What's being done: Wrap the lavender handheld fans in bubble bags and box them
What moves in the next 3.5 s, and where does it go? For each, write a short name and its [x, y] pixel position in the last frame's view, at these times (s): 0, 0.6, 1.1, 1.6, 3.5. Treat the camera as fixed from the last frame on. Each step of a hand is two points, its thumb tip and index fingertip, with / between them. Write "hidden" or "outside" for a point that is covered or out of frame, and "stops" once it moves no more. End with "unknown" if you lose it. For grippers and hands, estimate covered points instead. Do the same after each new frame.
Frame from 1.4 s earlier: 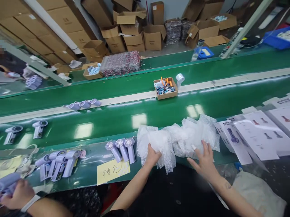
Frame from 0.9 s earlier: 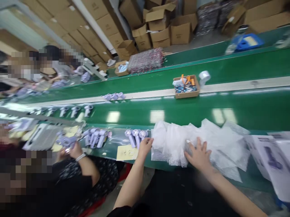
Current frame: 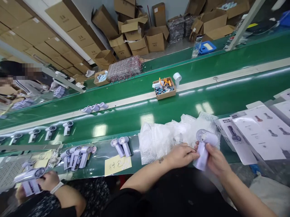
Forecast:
lavender handheld fan: [203, 148] [251, 178] [263, 193] [225, 204] outside
bubble wrap bag: hidden [207, 140] [204, 147] [201, 152] [255, 182]
left hand: [195, 153]/[193, 152] [203, 135]/[202, 135] [195, 142]/[195, 144] [191, 150]/[191, 151] [269, 187]/[254, 169]
right hand: [207, 144]/[200, 143] [236, 178]/[222, 162] [250, 177]/[234, 166] [216, 177]/[207, 163] outside

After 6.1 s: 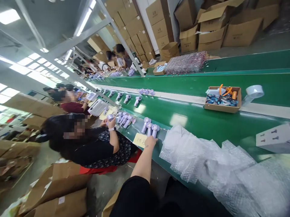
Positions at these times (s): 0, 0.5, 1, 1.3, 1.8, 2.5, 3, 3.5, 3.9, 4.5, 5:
lavender handheld fan: [155, 131] [224, 178] outside outside outside outside outside outside outside outside outside
bubble wrap bag: hidden hidden [277, 197] outside [258, 188] [255, 185] [261, 192] [265, 199] [268, 205] [285, 216] outside
left hand: [158, 137]/[154, 138] [212, 178]/[210, 184] [268, 197]/[267, 199] outside/[280, 188] [245, 211]/[248, 203] [238, 191]/[238, 189] [255, 208]/[255, 208] outside outside outside outside

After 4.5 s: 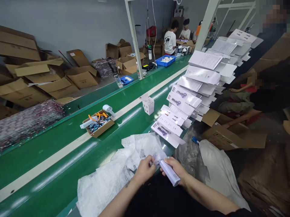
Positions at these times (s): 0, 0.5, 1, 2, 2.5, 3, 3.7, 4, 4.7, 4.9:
lavender handheld fan: [168, 169] [165, 167] [157, 162] [125, 133] [126, 119] hidden hidden hidden hidden hidden
lavender handheld fan: outside outside outside outside outside outside outside outside outside [131, 175]
bubble wrap bag: [150, 148] [151, 147] [154, 160] [125, 133] [125, 118] [130, 114] [131, 117] hidden hidden hidden
white printed fan box: [166, 133] [166, 133] [166, 133] [141, 120] [134, 128] [139, 121] [138, 120] [139, 117] [143, 111] [143, 111]
left hand: [153, 169]/[155, 167] [155, 163]/[157, 164] [156, 176]/[154, 152] [111, 132]/[110, 135] [120, 119]/[119, 118] [133, 121]/[132, 120] [128, 130]/[127, 125] [97, 162]/[100, 158] outside [124, 189]/[131, 190]
right hand: [165, 160]/[166, 161] [163, 160]/[165, 163] [160, 159]/[160, 162] [139, 114]/[138, 115] [130, 119]/[130, 121] [134, 116]/[133, 117] [129, 112]/[129, 113] unknown

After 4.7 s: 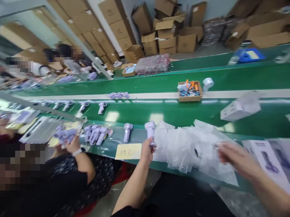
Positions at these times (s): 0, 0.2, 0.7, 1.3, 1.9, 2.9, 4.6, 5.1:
lavender handheld fan: [150, 134] [210, 160] outside [276, 196] outside [245, 175] [263, 153] hidden
bubble wrap bag: hidden [229, 147] [233, 147] [262, 158] [268, 175] [259, 178] [274, 156] hidden
white printed fan box: [266, 163] [266, 163] [266, 163] [266, 163] [266, 163] [278, 164] [284, 154] outside
left hand: [152, 137]/[154, 140] [210, 168]/[208, 171] [240, 159]/[237, 154] [250, 160]/[250, 162] [267, 204]/[265, 201] [238, 151]/[228, 150] [265, 167]/[280, 162] [144, 138]/[144, 138]
right hand: [221, 148]/[216, 148] [220, 158]/[209, 153] outside [268, 179]/[260, 175] [278, 201]/[280, 201] outside/[282, 186] [249, 159]/[256, 146] unknown

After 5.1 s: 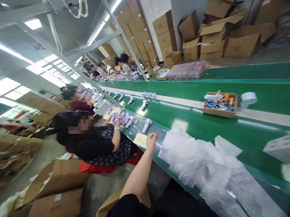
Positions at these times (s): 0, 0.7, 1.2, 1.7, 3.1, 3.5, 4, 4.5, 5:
lavender handheld fan: [147, 125] [170, 131] outside outside outside outside outside outside outside
bubble wrap bag: hidden [242, 187] [254, 191] [284, 209] outside outside outside outside outside
left hand: [157, 133]/[157, 133] [171, 135]/[171, 138] outside/[266, 210] [282, 205]/[275, 204] outside outside outside [270, 204]/[265, 204] [267, 190]/[257, 180]

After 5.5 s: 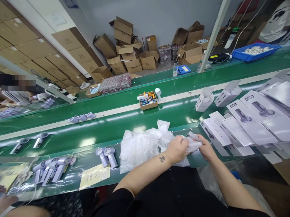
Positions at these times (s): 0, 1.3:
left hand: [188, 147]/[185, 142] [114, 158]/[113, 161]

